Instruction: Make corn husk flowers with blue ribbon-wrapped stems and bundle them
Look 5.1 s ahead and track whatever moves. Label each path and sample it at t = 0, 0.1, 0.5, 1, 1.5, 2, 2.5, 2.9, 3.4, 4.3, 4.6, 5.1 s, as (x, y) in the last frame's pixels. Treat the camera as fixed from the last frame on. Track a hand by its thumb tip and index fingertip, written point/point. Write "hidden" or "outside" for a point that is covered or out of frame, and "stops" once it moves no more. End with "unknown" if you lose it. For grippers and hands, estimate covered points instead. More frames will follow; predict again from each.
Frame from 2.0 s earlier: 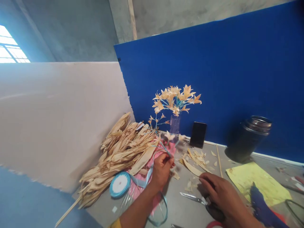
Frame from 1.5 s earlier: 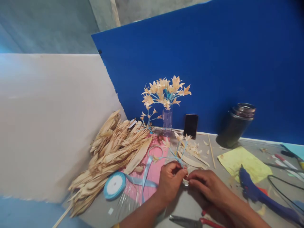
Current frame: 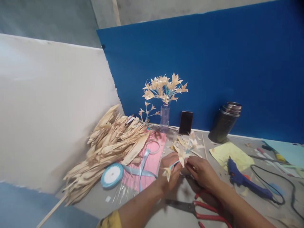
corn husk flower sprig with blue stem: (181, 158) (178, 148) (176, 139) (185, 137) (186, 139) (186, 134) (185, 130) (191, 131) (178, 141) (175, 140) (167, 138) (151, 123)
right hand: (186, 163)/(182, 166) (184, 165)/(180, 167) (183, 171)/(183, 177) (185, 160)/(182, 163) (183, 160)/(181, 166) unknown

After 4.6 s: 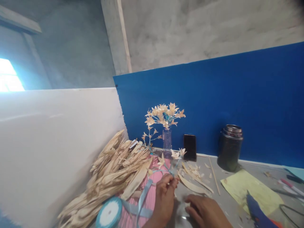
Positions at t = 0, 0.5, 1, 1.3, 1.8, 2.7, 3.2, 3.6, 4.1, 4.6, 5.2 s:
corn husk flower sprig with blue stem: (169, 166) (154, 148) (145, 138) (148, 139) stops
wide corn husk piece: (192, 186) (192, 186) (192, 186) (192, 186) (192, 186) (202, 187) (183, 171) stops
narrow corn husk strip: (199, 181) (199, 181) (199, 181) (199, 181) (199, 181) (199, 181) (197, 176) (196, 168) (186, 184) (192, 185) (192, 192)
right hand: (189, 208)/(185, 209) (189, 209)/(190, 219) (190, 211)/(192, 222) (191, 211)/(191, 218) (208, 179)/(209, 191) (201, 179)/(201, 183) (208, 182)/(208, 184) (207, 179)/(208, 188) (195, 191)/(198, 200) (201, 188)/(204, 197) (196, 196)/(200, 203)

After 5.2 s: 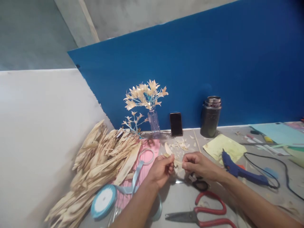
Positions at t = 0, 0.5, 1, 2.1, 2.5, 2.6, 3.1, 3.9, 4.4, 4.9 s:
narrow corn husk strip: (178, 163) (178, 161) (183, 169) (167, 174) (167, 175) (165, 174) (161, 159) (162, 175) (158, 180) (162, 177)
black-handled scissors: (193, 182) (193, 182) (193, 182) (193, 182) (193, 182) (191, 180) (196, 169) (183, 179) (184, 177) (187, 172)
left hand: (176, 155)/(170, 161) (170, 152)/(171, 156) (178, 159)/(175, 165) (170, 150)/(168, 157) (172, 152)/(170, 157) (172, 152)/(170, 157) (165, 155)/(162, 160) (172, 161)/(169, 164) (171, 161)/(169, 163) (175, 165)/(172, 171)
right hand: (181, 165)/(186, 170) (183, 164)/(188, 168) (184, 171)/(189, 172) (197, 183)/(198, 180) (197, 167)/(196, 169) (200, 179)/(198, 179) (200, 173)/(200, 175) (179, 185)/(187, 193) (178, 184)/(192, 192) (189, 179)/(189, 189)

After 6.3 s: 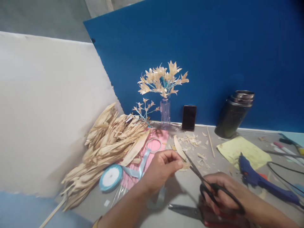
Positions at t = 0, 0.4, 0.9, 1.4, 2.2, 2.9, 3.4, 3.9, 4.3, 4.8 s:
narrow corn husk strip: (183, 167) (181, 167) (181, 166) (179, 158) (176, 161) (182, 161) (203, 172) (201, 168) (196, 161) (186, 157)
black-handled scissors: (205, 181) (205, 186) (207, 184) (205, 171) (197, 183) (205, 164) (216, 163) (215, 158) (208, 162) (197, 174)
left hand: (185, 162)/(180, 166) (182, 165)/(177, 166) (179, 164)/(177, 166) (180, 161)/(177, 156) (177, 151)/(180, 158) (185, 159)/(177, 158) (206, 167)/(202, 173) (203, 170)/(197, 172) (199, 164)/(192, 164) (190, 156)/(185, 159)
right hand: (206, 196)/(208, 205) (214, 209)/(218, 209) (220, 206)/(223, 204) (204, 187)/(207, 191) (201, 198)/(210, 199) (197, 177)/(196, 172) (209, 178)/(208, 170) (205, 167)/(205, 163) (203, 164)/(202, 173) (191, 178)/(201, 191)

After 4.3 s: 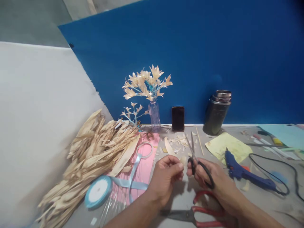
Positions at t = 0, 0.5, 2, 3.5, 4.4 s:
narrow corn husk strip: (183, 163) (174, 160) (171, 160) (160, 182) (160, 181)
black-handled scissors: (195, 161) (185, 175) (191, 174) (193, 185) (193, 183)
left hand: (186, 165)/(180, 166) (177, 158)/(173, 162) (172, 160)/(168, 159) (170, 166)/(167, 165) (170, 163)/(167, 163)
right hand: (190, 165)/(190, 174) (179, 180)/(190, 192) (191, 178)/(197, 197) (198, 206)/(204, 208) (199, 202)/(206, 204)

